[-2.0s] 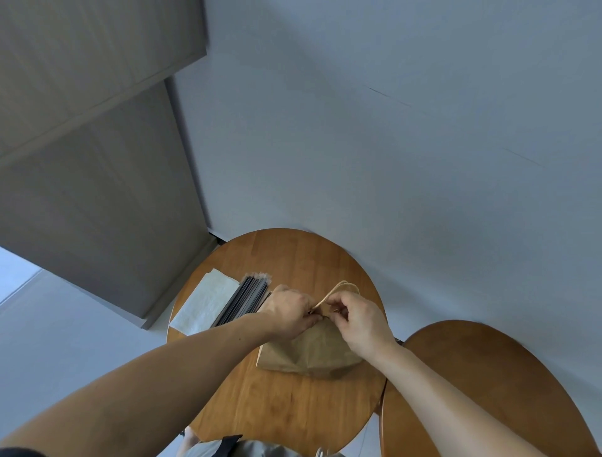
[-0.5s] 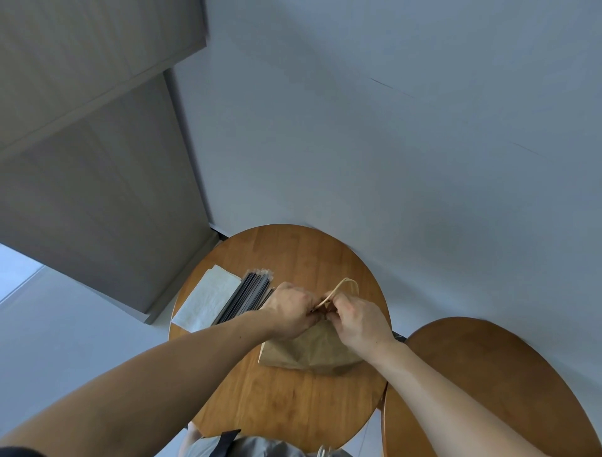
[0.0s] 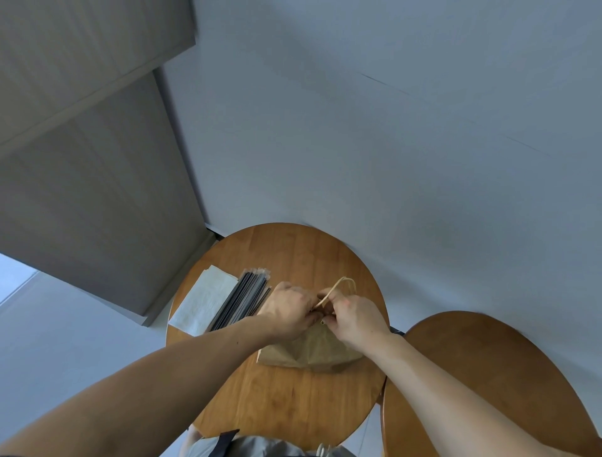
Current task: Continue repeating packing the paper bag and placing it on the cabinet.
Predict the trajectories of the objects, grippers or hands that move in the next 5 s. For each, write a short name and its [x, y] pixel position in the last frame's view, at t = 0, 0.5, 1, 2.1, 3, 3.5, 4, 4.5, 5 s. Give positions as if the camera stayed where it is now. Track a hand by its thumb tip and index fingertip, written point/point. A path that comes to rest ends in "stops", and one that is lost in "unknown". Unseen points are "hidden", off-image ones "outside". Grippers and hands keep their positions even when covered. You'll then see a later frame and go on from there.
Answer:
brown paper bag: [309, 342] [307, 341] [309, 339] [291, 222] outside outside outside outside outside
yellow paper clip: hidden [322, 327] [321, 324] [226, 166] hidden hidden outside outside outside
left hand: [319, 307]/[314, 311] [311, 318]/[314, 302] [276, 327]/[273, 321] [117, 182]/[129, 211] unknown
right hand: [321, 313]/[320, 293] [344, 320]/[351, 320] [348, 339]/[359, 318] [339, 211]/[339, 212] unknown

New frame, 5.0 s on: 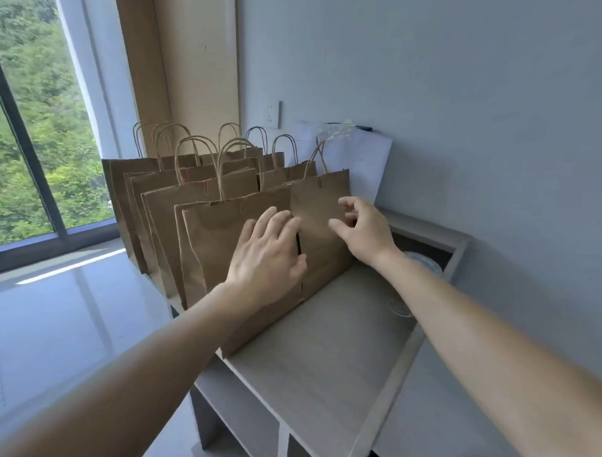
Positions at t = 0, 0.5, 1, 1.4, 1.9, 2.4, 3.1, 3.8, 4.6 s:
left hand: [301, 254]/[295, 220] [577, 340]/[548, 294] outside outside unknown
right hand: [330, 220]/[338, 202] outside outside outside unknown

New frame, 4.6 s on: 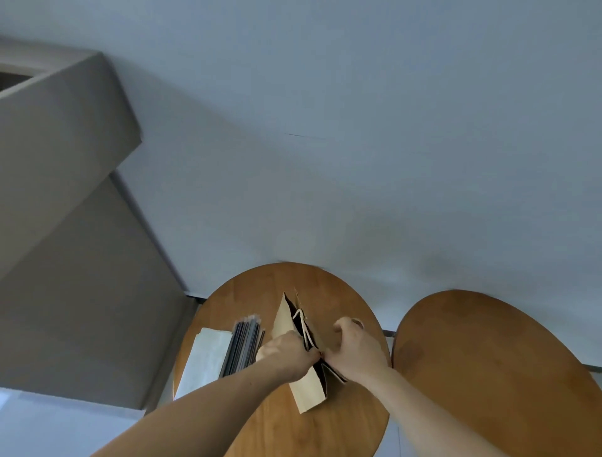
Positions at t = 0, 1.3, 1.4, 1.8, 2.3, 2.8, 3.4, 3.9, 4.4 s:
clear lidded plastic cup: hidden outside outside outside outside outside outside outside [199, 129]
left hand: [318, 349]/[298, 354] [286, 362]/[272, 324] [276, 359]/[272, 316] [264, 266]/[252, 231] [99, 138]/[75, 85] outside outside outside [134, 118]/[129, 77]
right hand: [321, 348]/[333, 326] [323, 366]/[336, 333] [332, 364]/[335, 326] [311, 278]/[313, 252] [163, 155]/[172, 121] outside outside outside [175, 122]/[207, 69]

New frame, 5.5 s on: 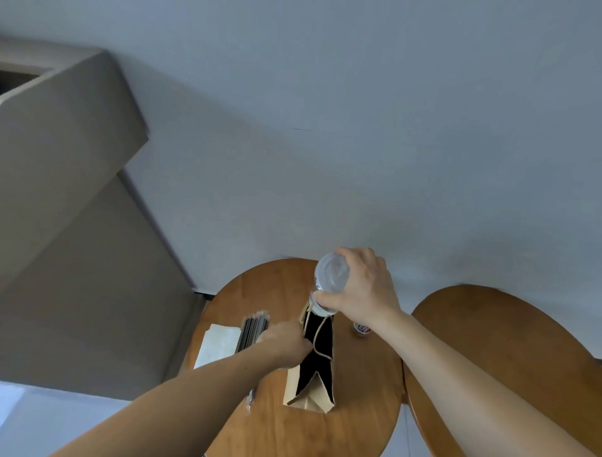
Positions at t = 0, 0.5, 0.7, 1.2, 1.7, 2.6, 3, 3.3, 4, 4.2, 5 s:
brown paper bag: [311, 363] [318, 366] [320, 359] [320, 362] [331, 363] [317, 359] stops
clear lidded plastic cup: [329, 283] [325, 331] [322, 343] [308, 351] [308, 362] [319, 365] stops
left hand: [306, 341]/[298, 345] [291, 334]/[292, 344] [283, 333]/[284, 342] [278, 337]/[279, 345] [282, 344]/[280, 348] [315, 302]/[302, 282] [259, 292]/[250, 284] [201, 315]/[201, 321] [189, 341]/[186, 345] [190, 338]/[191, 338] [204, 339]/[200, 346]
right hand: [314, 294]/[336, 251] [328, 362]/[311, 307] [317, 368]/[310, 317] [305, 369]/[307, 328] [301, 383]/[306, 339] [318, 300]/[326, 280] [266, 291]/[274, 273] [240, 321]/[235, 326] [230, 350]/[234, 362] [226, 346]/[229, 352] [259, 359]/[270, 360]

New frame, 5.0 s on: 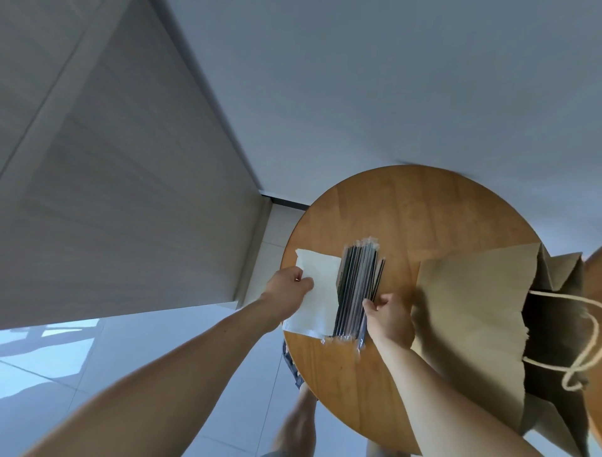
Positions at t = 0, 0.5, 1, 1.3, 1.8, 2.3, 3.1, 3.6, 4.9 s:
brown paper bag: [494, 335] [494, 335] [494, 335] [494, 335] [494, 335] [494, 335] [500, 356] [497, 359] [497, 346]
white paper napkin: [314, 293] [317, 287] [358, 242] [407, 219] [560, 199] outside [538, 259] [521, 271] [489, 343]
wrapped black straw: [370, 300] [374, 291] [377, 260] [433, 233] outside outside [574, 303] [549, 291] [522, 349]
left hand: [307, 277]/[305, 288] [308, 279]/[311, 284] [350, 252]/[363, 256] [440, 231]/[435, 234] outside [554, 353]/[541, 266] [530, 381]/[510, 337] [486, 332]/[504, 324] [500, 326]/[489, 324]
right hand: [368, 298]/[381, 299] [368, 300]/[370, 302] [370, 268]/[373, 265] [416, 252]/[427, 257] outside outside [587, 300]/[575, 295] [549, 297]/[551, 307] [540, 282]/[540, 271]

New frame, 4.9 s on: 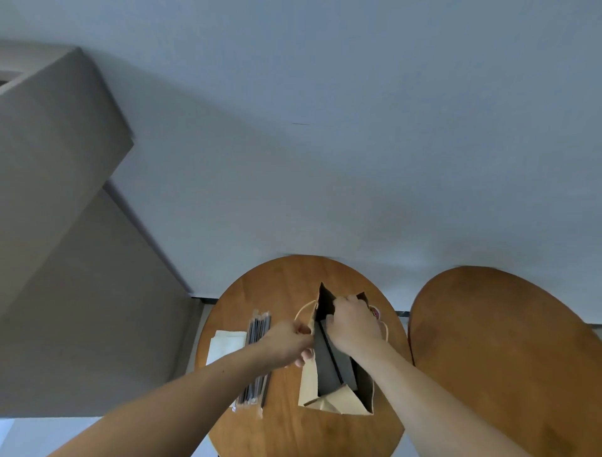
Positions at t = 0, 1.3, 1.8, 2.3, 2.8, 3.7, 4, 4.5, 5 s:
brown paper bag: [336, 363] [340, 372] [347, 364] [351, 357] [348, 355] [349, 356] stops
left hand: [311, 339]/[312, 342] [332, 351]/[329, 363] [342, 343]/[332, 344] [339, 334]/[326, 346] [333, 327]/[320, 342] [333, 325]/[332, 334] [334, 326]/[331, 334] [333, 329]/[321, 340] [335, 330]/[327, 341]
right hand: [329, 309]/[334, 304] [363, 343]/[356, 329] [360, 339]/[365, 339] [374, 291]/[367, 305] [370, 314]/[368, 318] [369, 318]/[364, 321] [368, 321]/[364, 324] [367, 312]/[363, 314] [371, 288]/[368, 283]

